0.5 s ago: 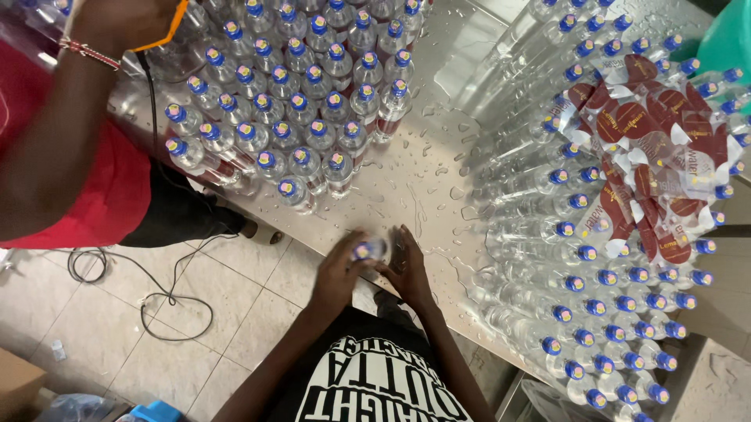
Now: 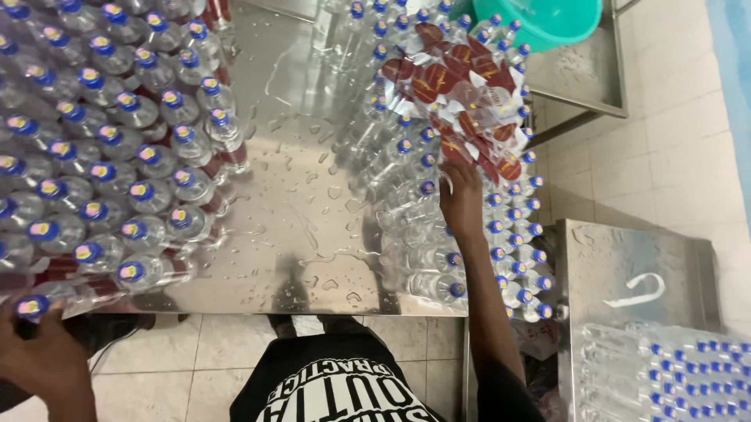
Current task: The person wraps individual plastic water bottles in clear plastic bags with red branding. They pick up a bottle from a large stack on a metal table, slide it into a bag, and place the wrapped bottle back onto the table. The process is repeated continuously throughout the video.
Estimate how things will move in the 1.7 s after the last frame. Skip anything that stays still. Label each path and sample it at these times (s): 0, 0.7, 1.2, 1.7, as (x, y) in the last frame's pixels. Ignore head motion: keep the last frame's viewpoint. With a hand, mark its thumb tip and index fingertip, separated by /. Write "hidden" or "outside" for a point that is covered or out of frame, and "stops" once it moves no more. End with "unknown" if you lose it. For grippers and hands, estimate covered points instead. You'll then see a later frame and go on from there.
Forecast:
water bottle with blue cap and red label: (73, 297) (157, 270) stops
clear plastic sleeve with red branding: (455, 158) (449, 205) (335, 249) (302, 246)
clear water bottle with blue cap: (406, 203) (406, 203) (402, 207) (353, 242)
left hand: (57, 306)/(31, 293) (264, 276)/(230, 260) (335, 258)/(327, 235) (317, 253)/(302, 249)
right hand: (444, 177)/(438, 167) (446, 201)/(448, 187) (414, 196)/(429, 185) (354, 247)/(364, 234)

